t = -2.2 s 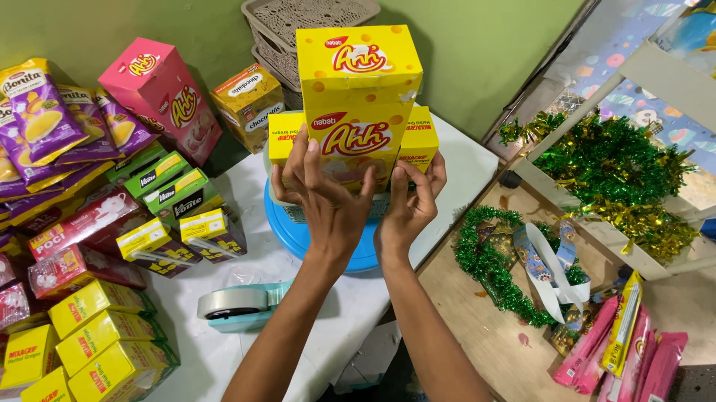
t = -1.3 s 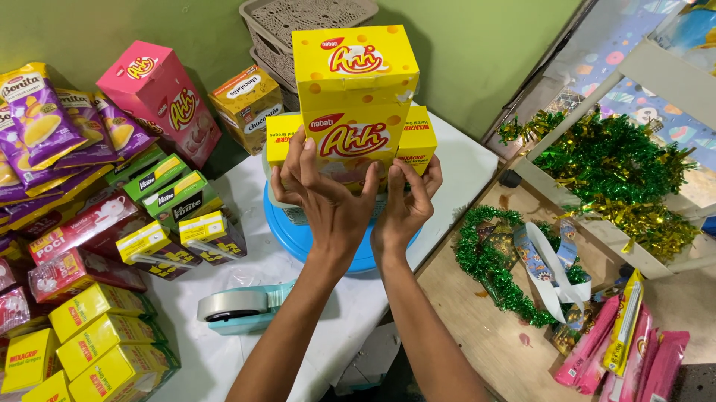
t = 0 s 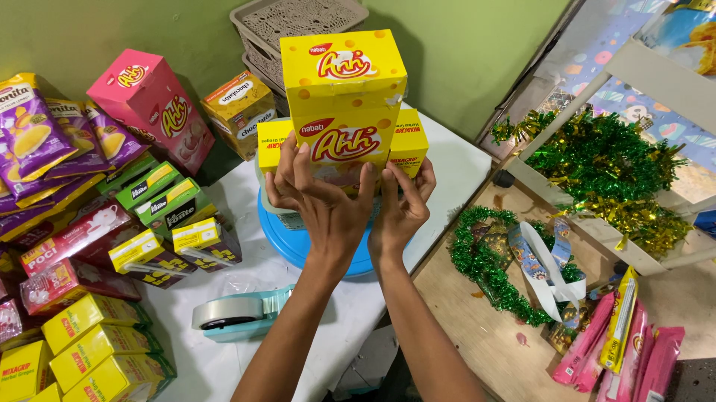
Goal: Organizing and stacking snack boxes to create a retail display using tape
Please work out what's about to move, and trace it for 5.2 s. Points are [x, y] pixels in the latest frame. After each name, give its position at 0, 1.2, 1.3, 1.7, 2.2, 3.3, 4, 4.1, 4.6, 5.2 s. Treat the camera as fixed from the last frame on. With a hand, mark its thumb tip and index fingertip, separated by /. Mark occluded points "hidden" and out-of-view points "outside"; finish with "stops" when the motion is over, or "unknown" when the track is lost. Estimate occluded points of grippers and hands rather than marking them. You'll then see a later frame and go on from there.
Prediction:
left hand: [364, 161]/[309, 149] [377, 155]/[306, 143] [375, 156]/[306, 143] [377, 155]/[306, 143] [376, 156]/[305, 144] [381, 155]/[304, 140] [380, 157]/[306, 138] [380, 156]/[305, 137] [376, 160]/[306, 135] [378, 154]/[301, 134]
right hand: [384, 171]/[387, 162] [387, 171]/[389, 162] [388, 171]/[390, 162] [388, 172]/[388, 164] [397, 172]/[433, 156] [401, 154]/[417, 152] [390, 158]/[417, 153] [390, 160]/[419, 154] [379, 160]/[416, 153] [398, 153]/[416, 155]

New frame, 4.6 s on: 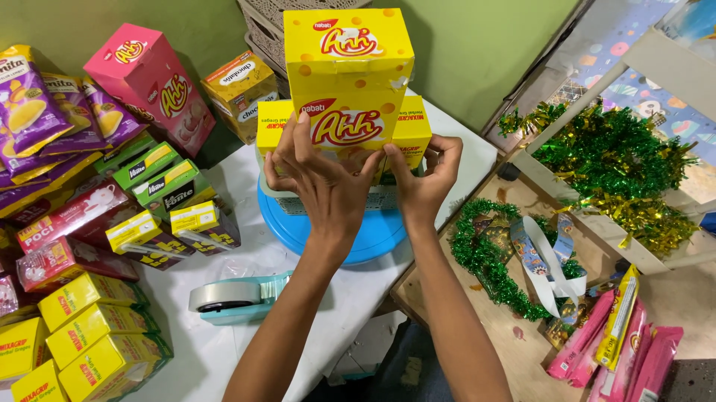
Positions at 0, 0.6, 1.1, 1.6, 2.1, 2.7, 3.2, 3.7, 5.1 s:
large yellow Ahh snack box: [348, 95] [348, 95] [347, 95] [347, 96] [349, 96] [350, 98] [350, 98] [353, 103] [318, 83]
small yellow Mixagrip box: [409, 133] [409, 133] [409, 134] [408, 133] [410, 132] [407, 138] [407, 138] [410, 142] [356, 172]
small yellow Mixagrip box: [274, 132] [274, 132] [274, 132] [274, 132] [274, 132] [274, 132] [274, 132] [276, 143] [260, 88]
left hand: [379, 146]/[308, 117] [382, 140]/[303, 116] [380, 143]/[306, 115] [374, 139]/[304, 115] [373, 142]/[307, 116] [309, 168]/[230, 149] [275, 250]/[284, 220] [269, 276]/[284, 241] [276, 273]/[300, 246]
right hand: [382, 146]/[421, 141] [403, 139]/[421, 142] [389, 147]/[422, 140] [381, 140]/[421, 139] [381, 145]/[422, 139] [458, 162]/[462, 155] [426, 205]/[428, 196] [420, 208]/[424, 190] [425, 206]/[426, 189]

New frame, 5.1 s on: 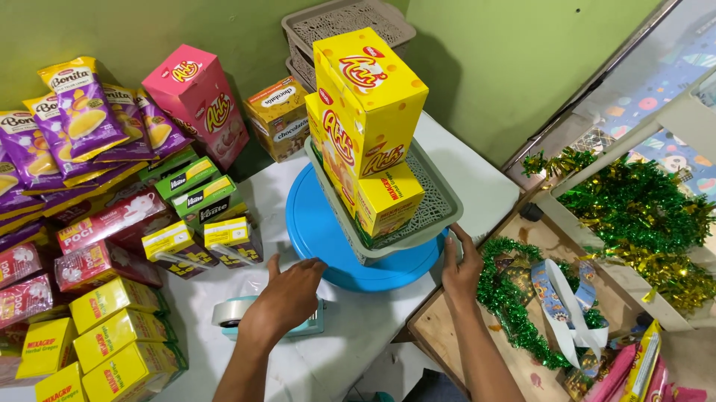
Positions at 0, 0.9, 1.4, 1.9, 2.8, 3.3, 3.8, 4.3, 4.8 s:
large yellow Ahh snack box: [365, 117] [361, 95] [365, 98] [377, 97] [400, 98] [401, 97] [395, 96] stops
small yellow Mixagrip box: [387, 201] [341, 185] [333, 179] [326, 163] [333, 127] [333, 127] [329, 137] stops
small yellow Mixagrip box: [315, 121] [365, 109] [399, 100] [414, 113] [437, 143] [442, 142] [443, 128] [436, 130] [442, 129]
left hand: [298, 293]/[323, 268] [277, 259]/[304, 235] [282, 277]/[325, 243] [300, 273]/[338, 247] [317, 261]/[318, 221] [323, 262]/[329, 227] [305, 240]/[317, 225] [286, 237]/[294, 220] [290, 235]/[286, 219]
right hand: [451, 240]/[452, 222] [450, 240]/[450, 235] [446, 242]/[445, 222] [458, 245]/[451, 237] [456, 241]/[453, 235] [455, 240]/[452, 235] [445, 240]/[449, 249] [453, 241]/[458, 225] [449, 239]/[457, 223]

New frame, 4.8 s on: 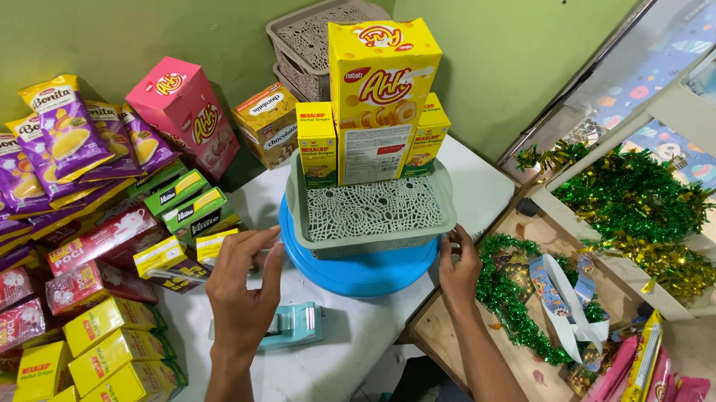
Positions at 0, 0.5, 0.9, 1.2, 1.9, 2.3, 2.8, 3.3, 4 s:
green lace-pattern lidded basket: [373, 200] [366, 202] [364, 203] [364, 202] [365, 202] [367, 198] [364, 195] [362, 196] [355, 194]
large yellow Ahh snack box: [379, 100] [397, 102] [403, 104] [405, 108] [408, 110] [415, 114] [415, 115] [416, 115] [408, 120]
small yellow Mixagrip box: [317, 144] [330, 122] [341, 118] [344, 119] [352, 114] hidden hidden hidden hidden
small yellow Mixagrip box: [426, 135] [435, 161] [434, 174] [432, 181] [423, 191] [411, 203] [404, 208] [405, 209] [376, 215]
left hand: [281, 247]/[276, 231] [296, 249]/[289, 235] [318, 256]/[313, 236] [313, 256]/[315, 238] [306, 251]/[315, 240] [307, 254]/[313, 240] [321, 260]/[318, 238] [332, 271]/[337, 250] [316, 266]/[311, 226]
right hand: [446, 239]/[453, 222] [444, 241]/[446, 248] [455, 238]/[454, 227] [453, 239]/[454, 225] [448, 241]/[453, 228] [445, 242]/[445, 242] [461, 244]/[454, 232] [462, 251]/[460, 232] [456, 244]/[453, 235]

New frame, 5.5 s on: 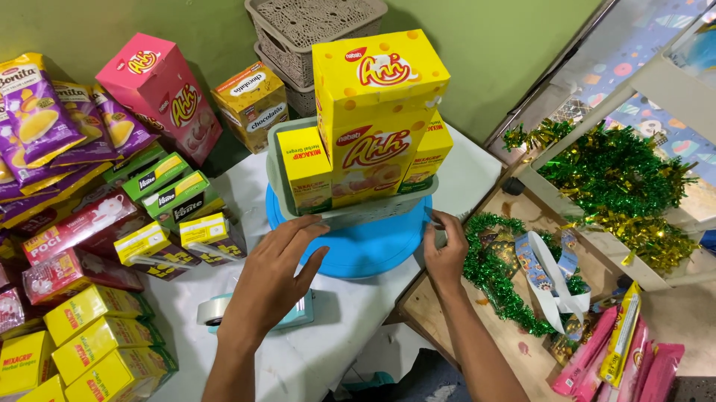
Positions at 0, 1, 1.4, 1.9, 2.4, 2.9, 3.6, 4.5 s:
large yellow Ahh snack box: [376, 117] [330, 104] [328, 97] [330, 94] [333, 91] [329, 73] stops
small yellow Mixagrip box: [428, 151] [373, 185] [363, 186] [362, 185] [363, 186] [327, 178] [314, 172] [305, 162]
small yellow Mixagrip box: [305, 169] [277, 117] [281, 106] [282, 104] [285, 103] hidden hidden [372, 87]
left hand: [325, 252]/[326, 231] [316, 244]/[315, 224] [319, 244]/[319, 224] [325, 254]/[328, 228] [321, 252]/[329, 241] [307, 247]/[312, 231] [315, 251]/[322, 236] [333, 259]/[326, 239]

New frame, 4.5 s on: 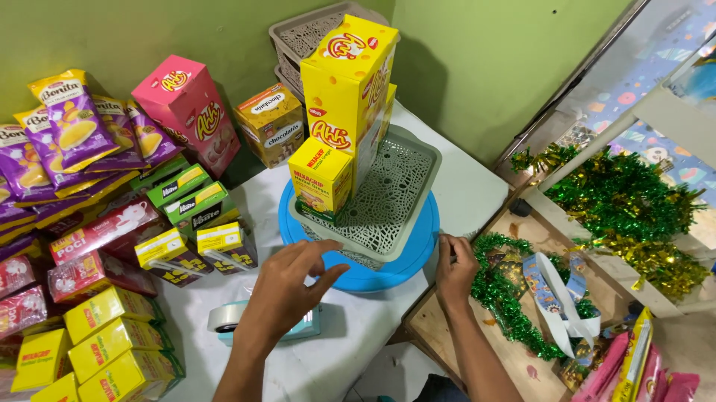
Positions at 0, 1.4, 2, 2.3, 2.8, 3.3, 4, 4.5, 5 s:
large yellow Ahh snack box: [349, 98] [370, 101] [377, 99] stops
small yellow Mixagrip box: [321, 175] [315, 150] [318, 142] [316, 136] [316, 136] [318, 133] [316, 132] [321, 133] [322, 134]
small yellow Mixagrip box: [387, 107] [416, 126] [421, 129] stops
left hand: [344, 268]/[338, 249] [285, 271]/[329, 232] [297, 253]/[321, 234] [303, 246]/[310, 226] [310, 158]/[272, 130] [321, 154]/[296, 135] [321, 139]/[289, 103] [320, 137]/[330, 111] [320, 137]/[332, 115]
right hand: [443, 239]/[438, 235] [438, 237]/[447, 219] [440, 238]/[442, 226] [460, 235]/[463, 224] [433, 168]/[449, 145] [422, 168]/[436, 147] stops

